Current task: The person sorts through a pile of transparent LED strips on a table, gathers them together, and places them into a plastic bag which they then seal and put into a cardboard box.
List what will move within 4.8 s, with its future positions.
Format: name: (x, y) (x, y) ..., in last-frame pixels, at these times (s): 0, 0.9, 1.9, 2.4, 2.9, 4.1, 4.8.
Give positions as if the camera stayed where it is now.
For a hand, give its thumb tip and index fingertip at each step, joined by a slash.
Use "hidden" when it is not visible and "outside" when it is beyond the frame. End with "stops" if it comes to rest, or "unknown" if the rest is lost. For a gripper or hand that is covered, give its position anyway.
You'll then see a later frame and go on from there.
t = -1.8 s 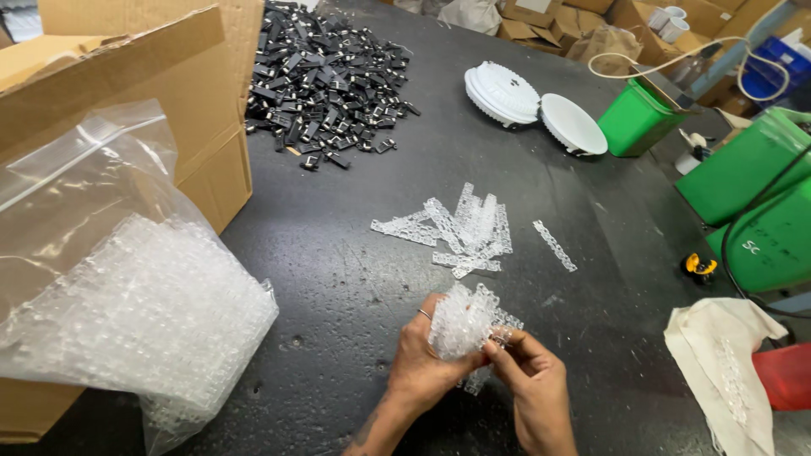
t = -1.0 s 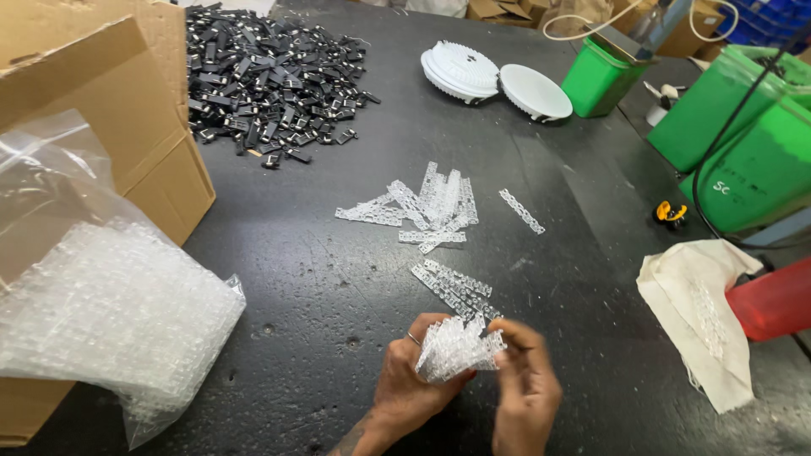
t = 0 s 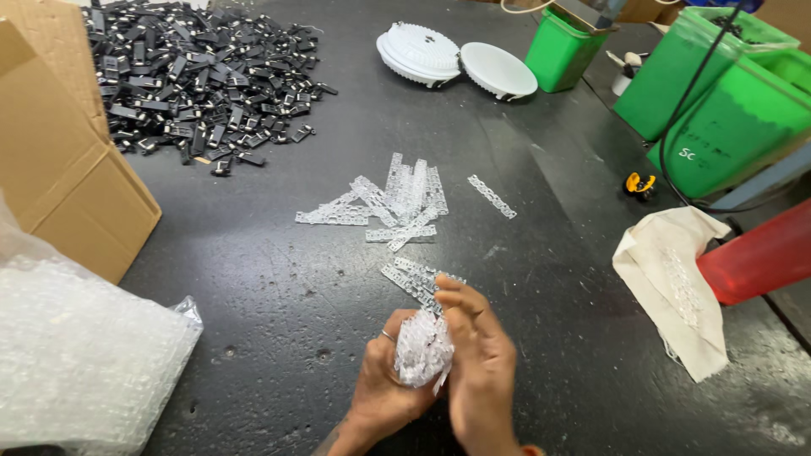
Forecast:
thick bundle of clear plastic strips: (423, 348) (387, 328) (406, 401) (416, 387) (400, 396) (399, 401) (406, 398)
left hand: (448, 363)/(430, 322) (426, 339)/(398, 309) (455, 417)/(438, 360) (442, 408)/(429, 350) (426, 408)/(406, 350) (422, 412)/(422, 356) (424, 407)/(413, 361)
right hand: (455, 313)/(437, 299) (427, 360)/(428, 309) (418, 445)/(384, 373) (443, 370)/(404, 320) (449, 371)/(394, 317) (401, 347)/(380, 296) (348, 412)/(369, 358)

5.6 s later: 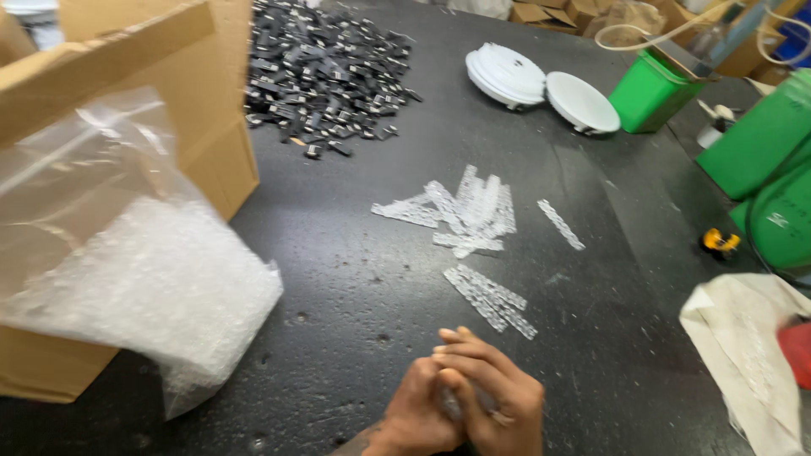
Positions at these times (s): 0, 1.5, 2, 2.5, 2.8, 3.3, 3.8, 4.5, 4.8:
thick bundle of clear plastic strips: (454, 398) (43, 125) (141, 175) hidden hidden hidden hidden hidden hidden
clear zip bag of strips: (142, 263) (182, 283) (182, 269) (204, 258) (222, 231) (187, 259) (192, 267) (169, 281) (169, 281)
small bunch of clear plastic strips: (492, 296) (492, 296) (492, 296) (492, 296) (492, 296) (492, 296) (492, 296) (492, 296) (525, 286)
left hand: (472, 393)/(475, 372) (85, 166)/(112, 152) (156, 240)/(130, 194) (160, 185)/(121, 179) (215, 185)/(211, 139) (62, 187)/(23, 193) (54, 139)/(48, 146) (454, 280)/(444, 256) (462, 279)/(465, 280)
right hand: (442, 366)/(437, 352) (142, 180)/(103, 168) (76, 151)/(49, 149) (115, 139)/(66, 75) (167, 143)/(177, 119) (197, 195)/(187, 173) (222, 174)/(212, 163) (555, 269)/(566, 250) (525, 309)/(539, 291)

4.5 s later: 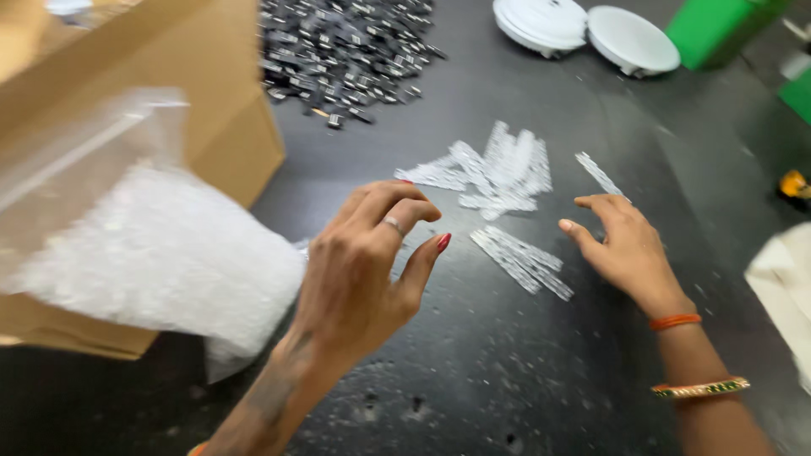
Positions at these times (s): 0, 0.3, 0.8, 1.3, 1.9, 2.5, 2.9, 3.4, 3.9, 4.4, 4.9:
small bunch of clear plastic strips: (523, 258) (526, 242) (541, 204) (492, 242) (437, 237) (424, 243) (419, 240) (400, 243) (391, 242) (378, 245) (374, 248)
clear plastic strip: (601, 176) (601, 176) (601, 176) (601, 176) (601, 176) (601, 176) (601, 176) (601, 176) (576, 159) (565, 252) (539, 300)
clear plastic strip: (504, 261) (504, 261) (504, 261) (499, 255) (492, 249) hidden hidden hidden hidden hidden hidden
clear plastic strip: hidden hidden hidden hidden hidden hidden (503, 200) (503, 200) (503, 200) (503, 200) (527, 295)
pile of clear plastic strips: (492, 171) (492, 171) (492, 171) (492, 171) (492, 171) (492, 171) (492, 171) (466, 155) (449, 213) stops
left hand: (438, 243)/(427, 219) (464, 240)/(468, 240) (468, 247)/(475, 245) (467, 247)/(474, 241) (420, 229)/(433, 230) (428, 236)/(432, 220) (432, 231)/(437, 227) (406, 229)/(410, 223) (391, 229)/(396, 227) (380, 228)/(385, 226) (378, 228)/(385, 225)
right hand: (563, 224)/(577, 202) (532, 267)/(549, 248) (541, 246)/(547, 242) (500, 275)/(496, 268) (503, 265)/(514, 243) (497, 206)/(489, 189) (471, 235)/(474, 212) (478, 142)/(504, 113) (549, 171)/(565, 151) (572, 265)/(556, 233) (547, 309)/(540, 288)

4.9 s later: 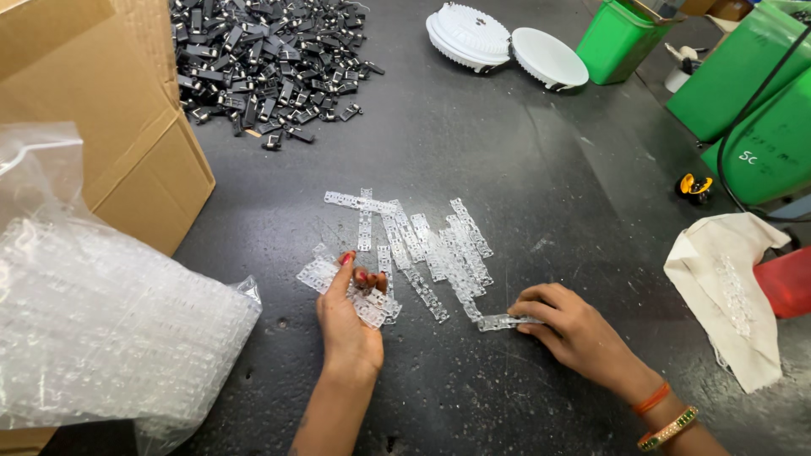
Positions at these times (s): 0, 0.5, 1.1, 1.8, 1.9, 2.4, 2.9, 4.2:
small bunch of clear plastic strips: (347, 289) (373, 295) (283, 263) (299, 268) (296, 270) (381, 284) (380, 256) (421, 272)
clear plastic strip: (513, 322) (519, 255) hidden hidden hidden hidden hidden hidden
clear plastic strip: (507, 323) (514, 253) hidden hidden hidden hidden hidden hidden
left hand: (346, 261)/(352, 257) (375, 266)/(382, 267) (307, 243)/(307, 241) (304, 243)/(311, 244) (304, 245)/(309, 248) (403, 257)/(398, 251) (410, 261)/(402, 258) (443, 283)/(412, 262)
right hand: (522, 331)/(514, 310) (517, 280)/(515, 245) (431, 273)/(430, 262) (389, 301)/(399, 272) (402, 306)/(412, 276) (417, 290)/(418, 281) (484, 287)/(494, 270) (481, 272)/(496, 251)

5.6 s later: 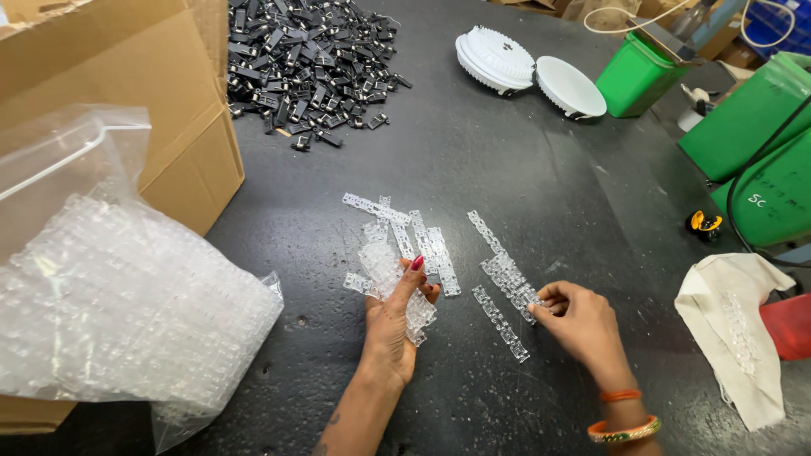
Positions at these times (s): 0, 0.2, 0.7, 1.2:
small bunch of clear plastic strips: (393, 281) (390, 280) (414, 285) (435, 282)
left hand: (419, 267)/(412, 267) (417, 268)/(409, 268) (451, 282)/(430, 269) (468, 297)/(454, 286)
right hand: (530, 306)/(542, 299) (532, 307)/(539, 291) (462, 318)/(457, 307) (516, 305)/(523, 293)

